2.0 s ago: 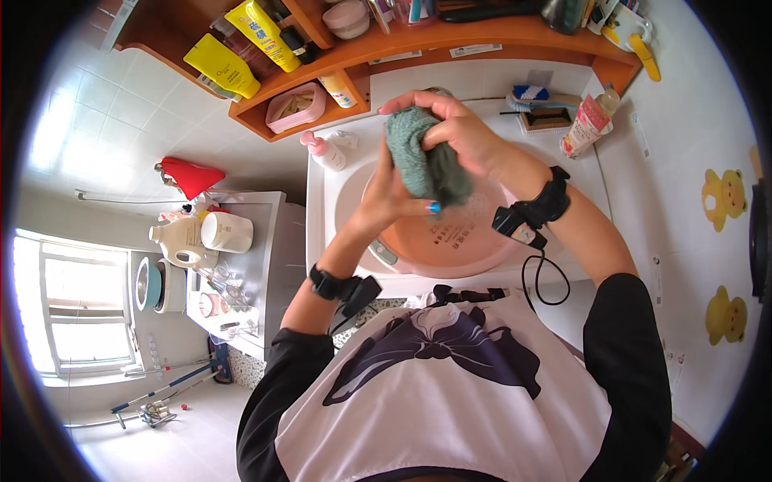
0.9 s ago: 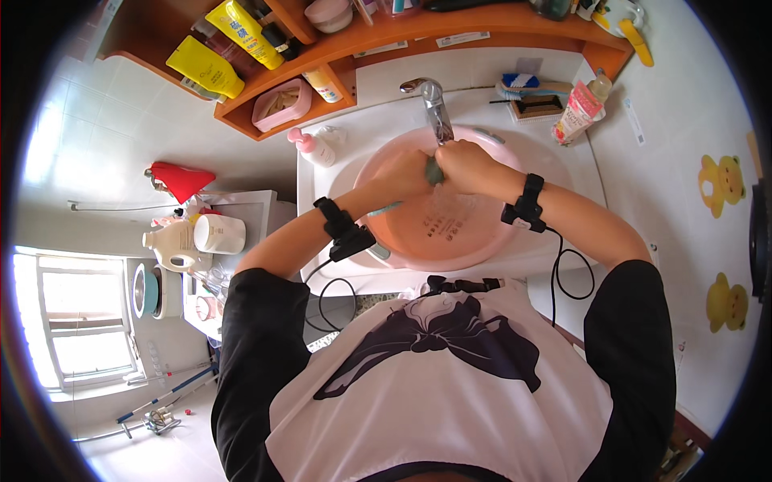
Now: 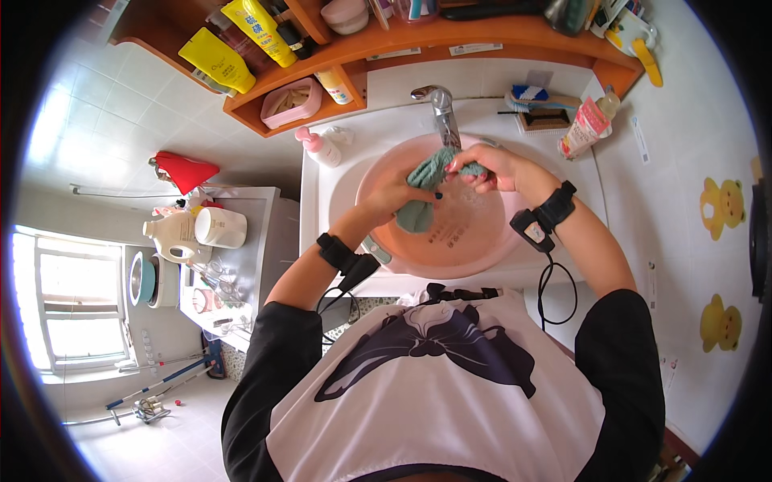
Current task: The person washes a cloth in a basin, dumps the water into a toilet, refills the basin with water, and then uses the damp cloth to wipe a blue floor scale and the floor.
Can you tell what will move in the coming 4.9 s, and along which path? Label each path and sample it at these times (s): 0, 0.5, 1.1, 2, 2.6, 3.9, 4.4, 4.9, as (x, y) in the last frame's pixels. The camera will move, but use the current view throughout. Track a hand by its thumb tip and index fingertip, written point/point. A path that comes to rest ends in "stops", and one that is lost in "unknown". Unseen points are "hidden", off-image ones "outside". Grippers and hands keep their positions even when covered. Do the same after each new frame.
green cloth: (428, 181) (441, 195) (439, 203) (468, 198) (453, 208) (467, 190) (436, 174) (430, 170)
left hand: (434, 198)/(440, 170) (430, 181)/(440, 194) (432, 173)/(443, 182) (459, 170)/(470, 183) (438, 214)/(447, 210) (449, 211)/(464, 170) (437, 187)/(440, 170) (449, 200)/(445, 159)
right hand: (452, 167)/(455, 174) (459, 161)/(453, 164) (439, 166)/(436, 172) (466, 161)/(459, 174) (488, 188)/(474, 177) (477, 163)/(460, 159) (444, 181)/(449, 165) (448, 163)/(424, 142)

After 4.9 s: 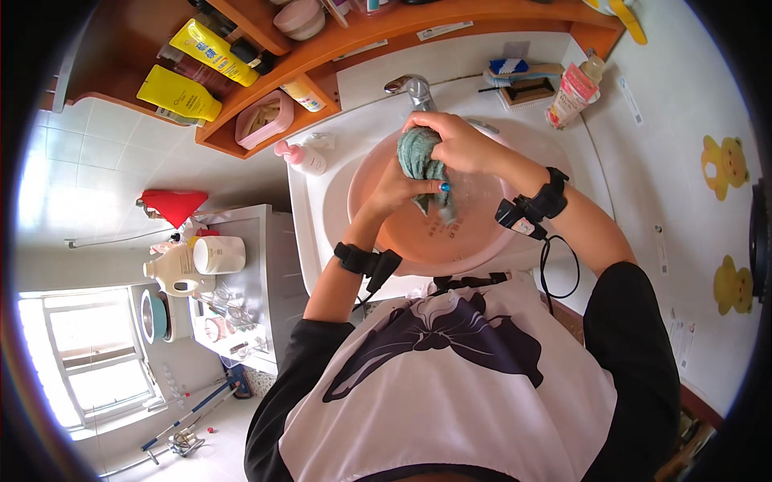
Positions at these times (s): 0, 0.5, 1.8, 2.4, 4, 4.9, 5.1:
green cloth: (420, 160) (419, 146) (376, 186) (401, 218) (414, 188) (424, 176) (424, 180)
chrome faucet lever: (401, 83) (401, 83) (398, 93) (405, 99) stops
left hand: (444, 188)/(434, 146) (416, 161)/(429, 160) (383, 189)/(397, 175) (412, 218)/(429, 218) (397, 157)/(441, 170) (420, 187)/(415, 164) (418, 188)/(420, 165)
right hand: (437, 151)/(409, 134) (444, 126)/(414, 102) (394, 122)/(393, 89) (416, 196)/(383, 180) (419, 154)/(419, 150) (429, 194)/(427, 176) (425, 194)/(422, 175)

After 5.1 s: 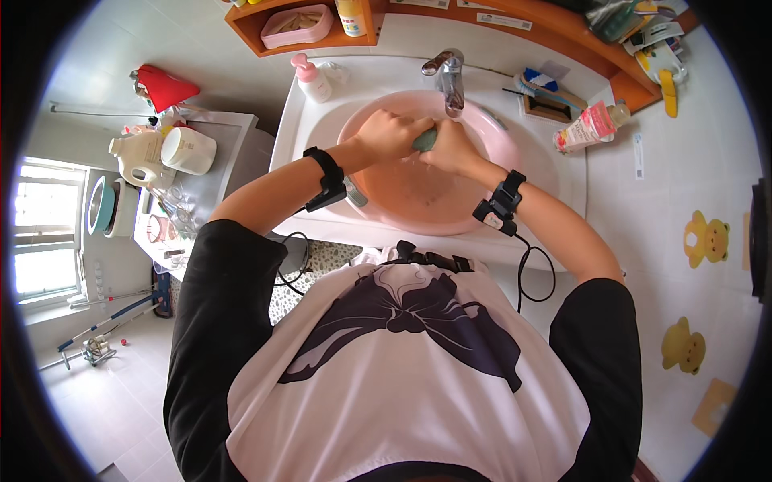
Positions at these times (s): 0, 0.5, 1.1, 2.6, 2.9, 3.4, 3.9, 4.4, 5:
green cloth: (425, 140) (426, 159) (430, 174) (564, 249) stops
pink plastic basin: (426, 165) (426, 165) (426, 165) (423, 169) (427, 169) (438, 173) (445, 196) (447, 218) (440, 236)
left hand: (413, 147)/(425, 126) (415, 153)/(433, 146) (409, 159)/(431, 149) (355, 186)/(347, 170) (354, 188)/(350, 170) (355, 189)/(354, 166) (357, 187)/(362, 160) (358, 196)/(367, 169) (342, 238)/(344, 206)
right hand: (418, 155)/(422, 137) (424, 176)/(420, 163) (417, 186)/(422, 187) (490, 128)/(487, 137) (499, 139)/(498, 135) (517, 147)/(521, 140) (534, 201)/(540, 195) (542, 231)/(550, 226) (540, 225)/(546, 214)

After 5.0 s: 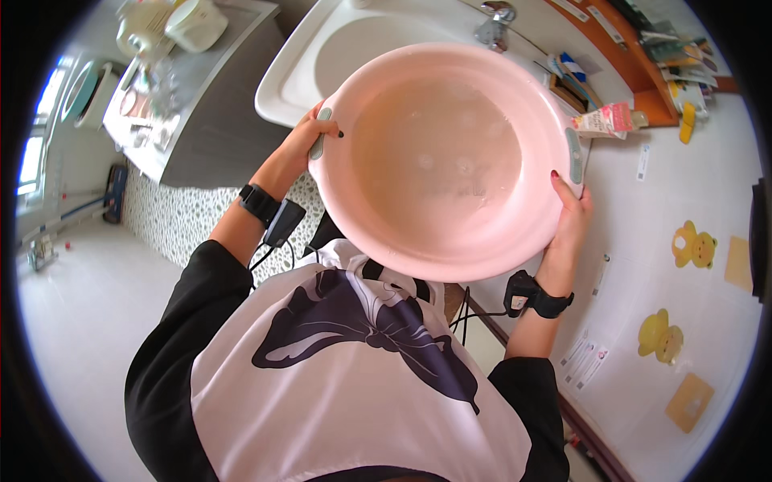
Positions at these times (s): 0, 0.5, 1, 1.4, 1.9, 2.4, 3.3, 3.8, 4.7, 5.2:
pink plastic basin: (445, 161) (363, 199) (195, 269) (130, 262) (116, 187) (106, 166) (131, 107) (149, 101) stops
left hand: (339, 134)/(350, 103) (268, 227)/(260, 193) (179, 315)/(162, 295) (134, 313)/(124, 305) (112, 232)/(107, 228) (98, 199)/(96, 191) (117, 127)/(118, 120) (133, 110)/(136, 104) (127, 111)/(129, 106) (125, 116)/(128, 111)
right hand: (556, 175)/(560, 170) (491, 154)/(496, 141) (225, 163)/(236, 164) (135, 165)/(142, 171) (130, 121)/(133, 130) (118, 115)/(122, 122) (149, 85)/(151, 93) (172, 86)/(172, 95) stops

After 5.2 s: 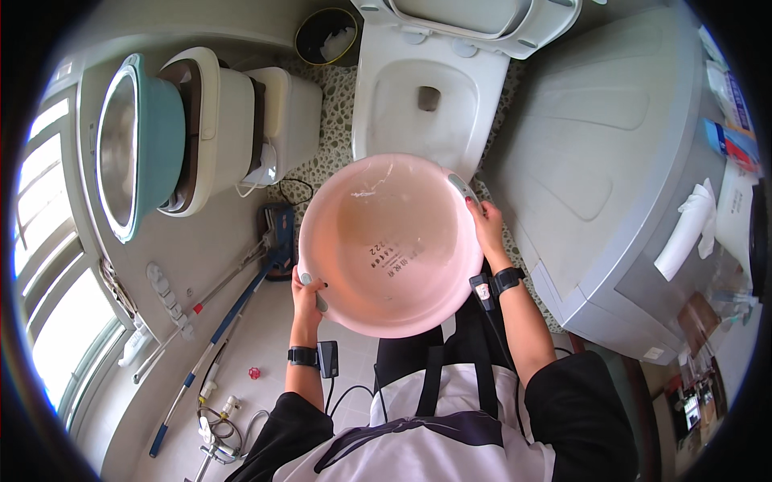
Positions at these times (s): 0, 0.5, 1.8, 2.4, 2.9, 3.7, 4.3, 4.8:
pink plastic basin: (391, 246) (389, 250) (376, 236) (369, 235) (361, 235) (349, 233) (344, 222) (346, 199)
left hand: (322, 285)/(312, 265) (320, 288)/(311, 267) (305, 274)/(296, 253) (298, 271)/(290, 251) (291, 271)/(283, 250) (277, 269)/(269, 250) (270, 255)/(260, 236) (284, 217)/(269, 190)
right hand: (469, 200)/(476, 218) (465, 201)/(472, 218) (447, 181)/(455, 197) (437, 174)/(443, 190) (429, 174)/(433, 188) (415, 171)/(419, 187) (412, 163)/(414, 180) (432, 175)/(424, 187)

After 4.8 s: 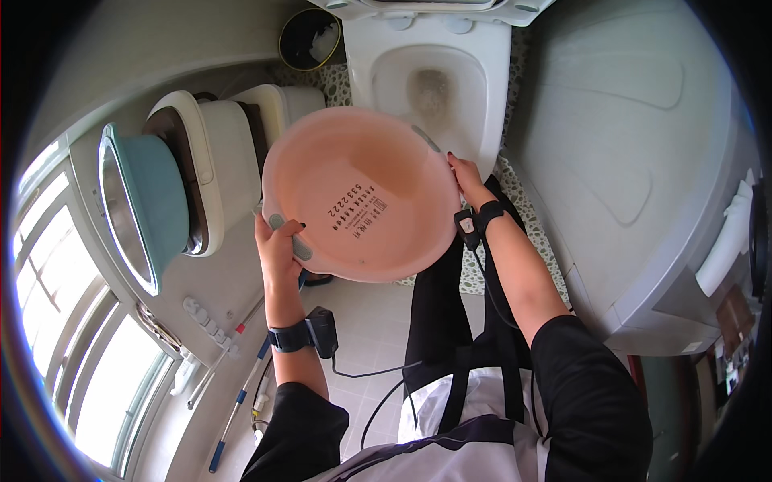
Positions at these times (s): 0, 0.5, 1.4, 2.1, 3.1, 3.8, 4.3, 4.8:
pink plastic basin: (361, 195) (336, 163) (321, 153) (344, 237) (577, 431) (704, 401) hidden hidden
left hand: (298, 227)/(282, 205) (312, 237)/(292, 226) (346, 267)/(334, 274) (279, 297)/(279, 286) (568, 433)/(587, 416) (716, 394)/(725, 386) unknown
right hand: (448, 154)/(442, 167) (473, 178)/(466, 188) (471, 184)/(467, 194) (502, 280)/(510, 281) (564, 451)/(559, 448) (675, 423)/(675, 414) unknown

